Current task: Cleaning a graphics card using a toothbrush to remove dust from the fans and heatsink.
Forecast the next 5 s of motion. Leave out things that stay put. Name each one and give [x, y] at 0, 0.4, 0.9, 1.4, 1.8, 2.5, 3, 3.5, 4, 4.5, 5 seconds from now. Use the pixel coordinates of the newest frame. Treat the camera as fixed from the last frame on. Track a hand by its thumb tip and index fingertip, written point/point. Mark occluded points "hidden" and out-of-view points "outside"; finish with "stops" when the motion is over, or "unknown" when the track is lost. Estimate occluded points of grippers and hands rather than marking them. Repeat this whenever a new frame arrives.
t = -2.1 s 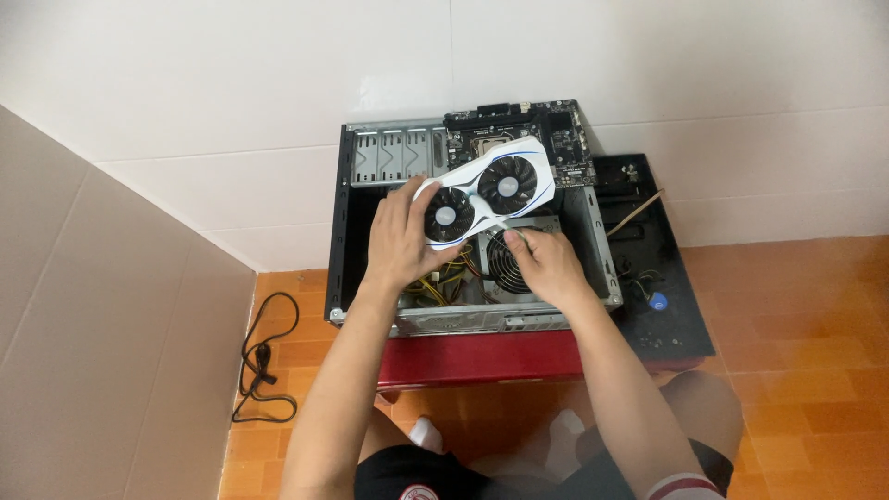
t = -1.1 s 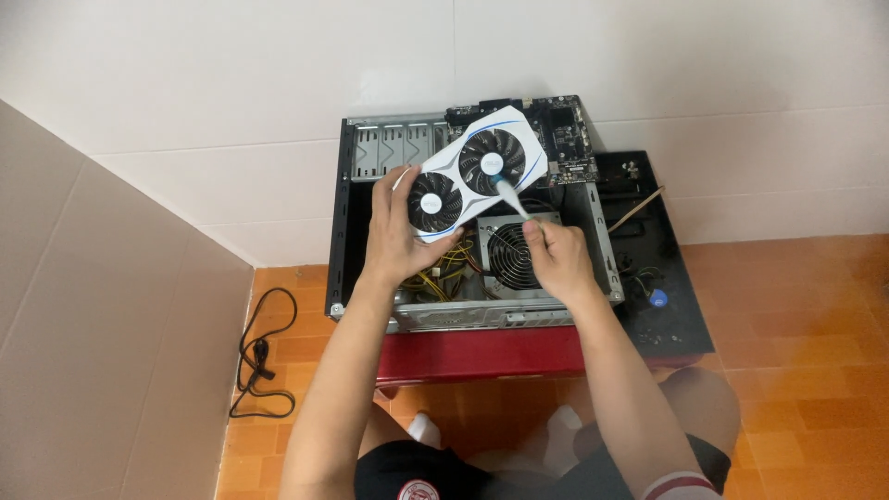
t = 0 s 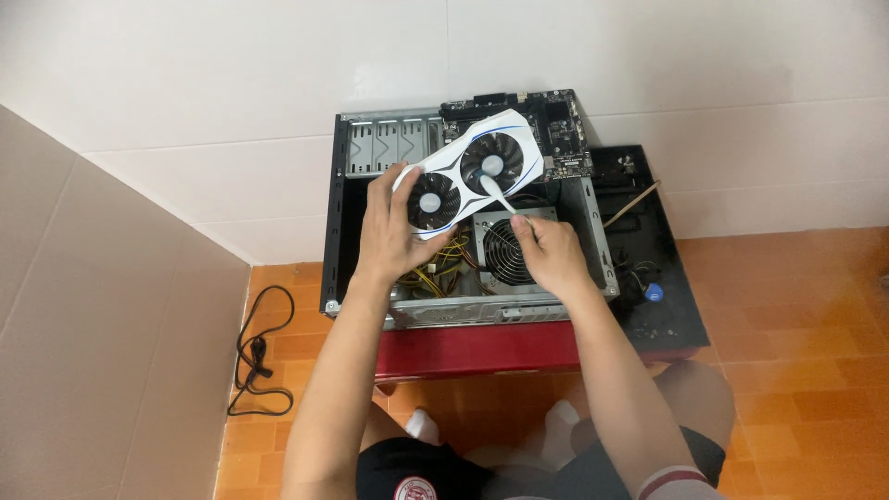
white dual-fan graphics card: [465, 181] [470, 188] [472, 194] [471, 196] [470, 195] [471, 191] [475, 188] [495, 209] [495, 211] [494, 228] [492, 235]
green and white toothbrush: [507, 206] [523, 195] [527, 191] [538, 185] [531, 186] [516, 203] [528, 194] [588, 180] [604, 187] [623, 180] [609, 179]
left hand: [453, 227]/[420, 169] [455, 233]/[420, 170] [453, 234]/[430, 177] [452, 233]/[430, 182] [452, 233]/[428, 183] [454, 231]/[428, 184] [450, 227]/[438, 190] [446, 221]/[460, 214] [468, 239]/[465, 216] [475, 279]/[470, 191] [470, 292]/[466, 192]
right hand: [519, 215]/[528, 253] [531, 209]/[537, 249] [532, 205]/[536, 246] [543, 199]/[541, 244] [539, 203]/[536, 246] [524, 212]/[533, 251] [534, 207]/[538, 249] [555, 189]/[575, 174] [560, 200]/[577, 197] [538, 246]/[586, 207] [529, 270]/[575, 218]

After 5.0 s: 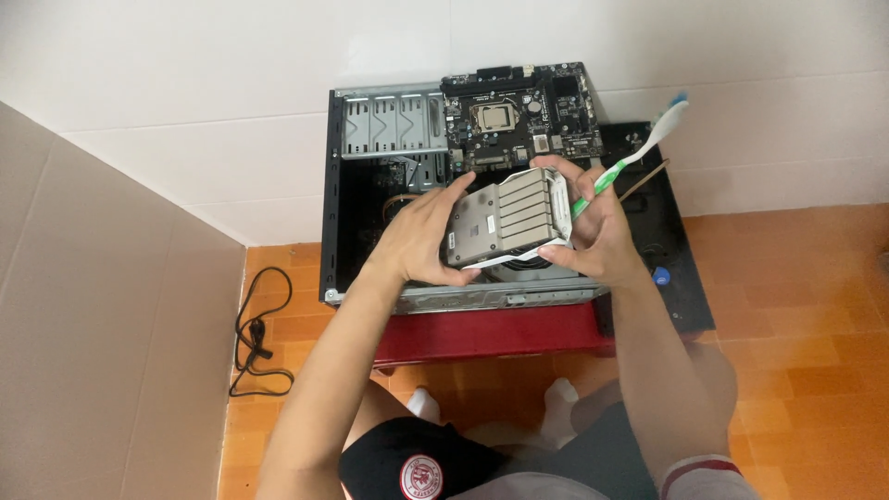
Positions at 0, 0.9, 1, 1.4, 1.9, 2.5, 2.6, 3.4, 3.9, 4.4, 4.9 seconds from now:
white dual-fan graphics card: [500, 219] [476, 178] [476, 175] [466, 169] [469, 172] [473, 175] [475, 171] [462, 160] [457, 161] [473, 177] [464, 166]
green and white toothbrush: [625, 161] [511, 191] [511, 188] [528, 176] [533, 173] [520, 181] [506, 190] [521, 192] [523, 192] [519, 192] [525, 182]
left hand: [475, 278]/[472, 175] [453, 223]/[442, 152] [451, 220]/[441, 151] [443, 215]/[435, 147] [442, 218]/[439, 149] [458, 221]/[442, 156] [459, 220]/[441, 155] [455, 217]/[420, 146] [451, 218]/[415, 147] [447, 228]/[450, 162] [435, 213]/[443, 157]
right hand: [539, 256]/[588, 202] [518, 205]/[527, 237] [516, 202]/[526, 233] [531, 191]/[535, 223] [535, 187]/[537, 218] [525, 193]/[534, 225] [517, 201]/[531, 233] [526, 201]/[533, 233] [526, 199]/[536, 230] [524, 200]/[533, 231] [532, 198]/[536, 226]

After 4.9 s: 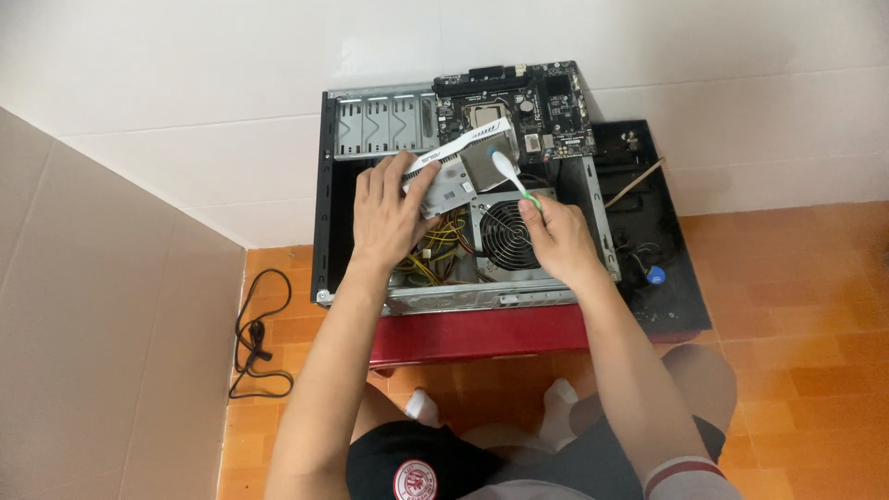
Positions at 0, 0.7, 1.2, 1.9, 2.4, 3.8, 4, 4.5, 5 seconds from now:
white dual-fan graphics card: [458, 169] [466, 175] [464, 173] [476, 188] [483, 203] [459, 196] stops
green and white toothbrush: [518, 185] [497, 199] [501, 196] [576, 174] [575, 188] [520, 189] [498, 204] [499, 200] [507, 193]
left hand: [431, 216]/[437, 161] [431, 217]/[448, 169] [431, 221]/[438, 171] [450, 235]/[433, 162] [470, 228]/[449, 180] [458, 214]/[450, 188] stops
right hand: [525, 200]/[530, 228] [510, 208]/[516, 236] [511, 206]/[518, 234] [509, 212]/[550, 202] [514, 215]/[553, 214] [532, 204]/[531, 240] [516, 213]/[518, 246] [517, 211]/[519, 239] [524, 208]/[526, 242]

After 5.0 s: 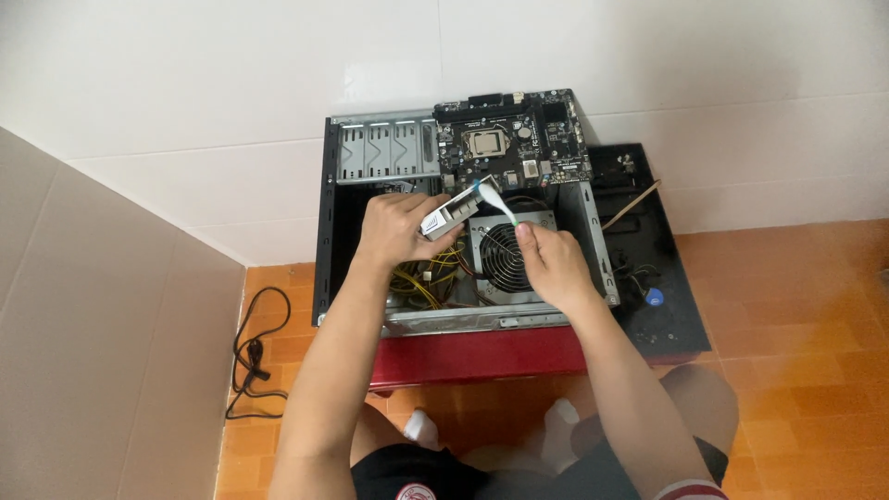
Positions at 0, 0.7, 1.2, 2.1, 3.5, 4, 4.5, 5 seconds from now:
green and white toothbrush: [506, 211] [524, 203] [492, 233] [495, 223] [506, 210] [502, 219] [513, 212] [516, 203]
right hand: [522, 226]/[525, 260] [537, 220]/[536, 257] [509, 238]/[519, 266] [513, 232]/[512, 262] [521, 224]/[523, 256] [520, 226]/[526, 261] [530, 223]/[529, 257] [528, 221]/[534, 251]

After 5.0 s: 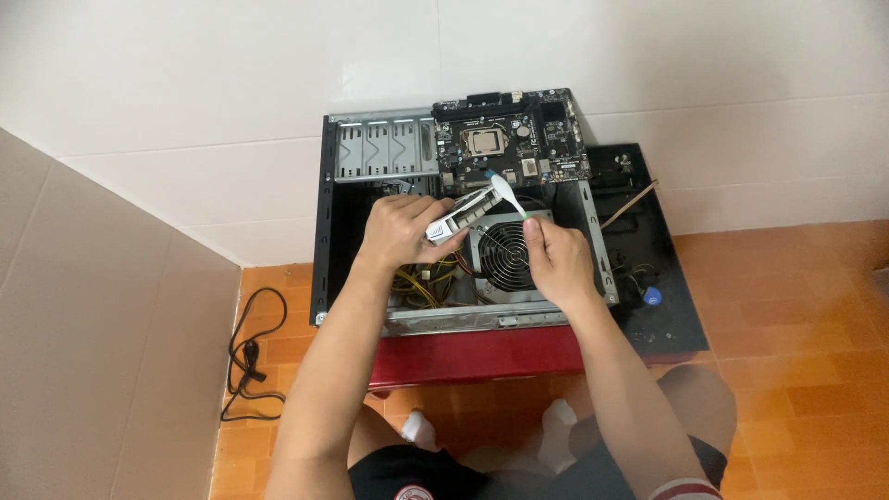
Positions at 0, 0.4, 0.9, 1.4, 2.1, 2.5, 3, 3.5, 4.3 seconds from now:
white dual-fan graphics card: [461, 215] [462, 216] [478, 230] [483, 237] [478, 226] [452, 183] [458, 188] [457, 190] [458, 199]
green and white toothbrush: [515, 204] [501, 225] [564, 209] [563, 199] [603, 211] [525, 198] [537, 188] [531, 189] [515, 207]
left hand: [462, 230]/[447, 209] [461, 233]/[447, 210] [476, 246]/[467, 220] [476, 267]/[490, 223] [480, 269]/[476, 187] [450, 222]/[436, 151] [450, 225]/[453, 174] [450, 226]/[461, 171] [450, 233]/[466, 176]
right hand: [528, 222]/[533, 253] [518, 231]/[522, 257] [499, 265]/[540, 233] [491, 270]/[540, 228] [514, 267]/[568, 227] [534, 221]/[528, 244] [546, 211]/[540, 237] [539, 212]/[536, 239] [522, 221]/[523, 248]

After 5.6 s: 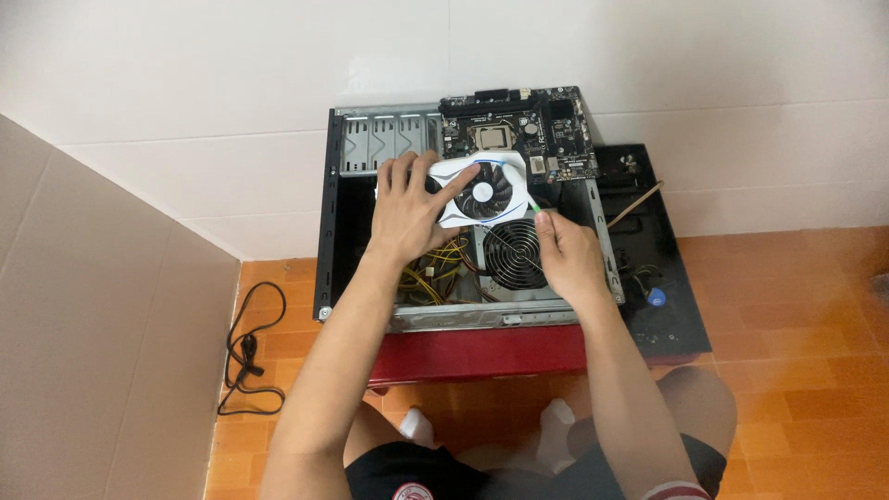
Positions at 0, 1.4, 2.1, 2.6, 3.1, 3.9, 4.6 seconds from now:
white dual-fan graphics card: [463, 192] [463, 194] [463, 194] [464, 195] [465, 194] [468, 194] [484, 202]
green and white toothbrush: [528, 197] [528, 194] [509, 207] [513, 203] [524, 199] [573, 180] [606, 191]
right hand: [541, 212]/[537, 244] [539, 211]/[537, 244] [527, 220]/[532, 253] [529, 219]/[532, 251] [539, 215]/[536, 249] [539, 215]/[559, 228] [543, 218]/[571, 222]

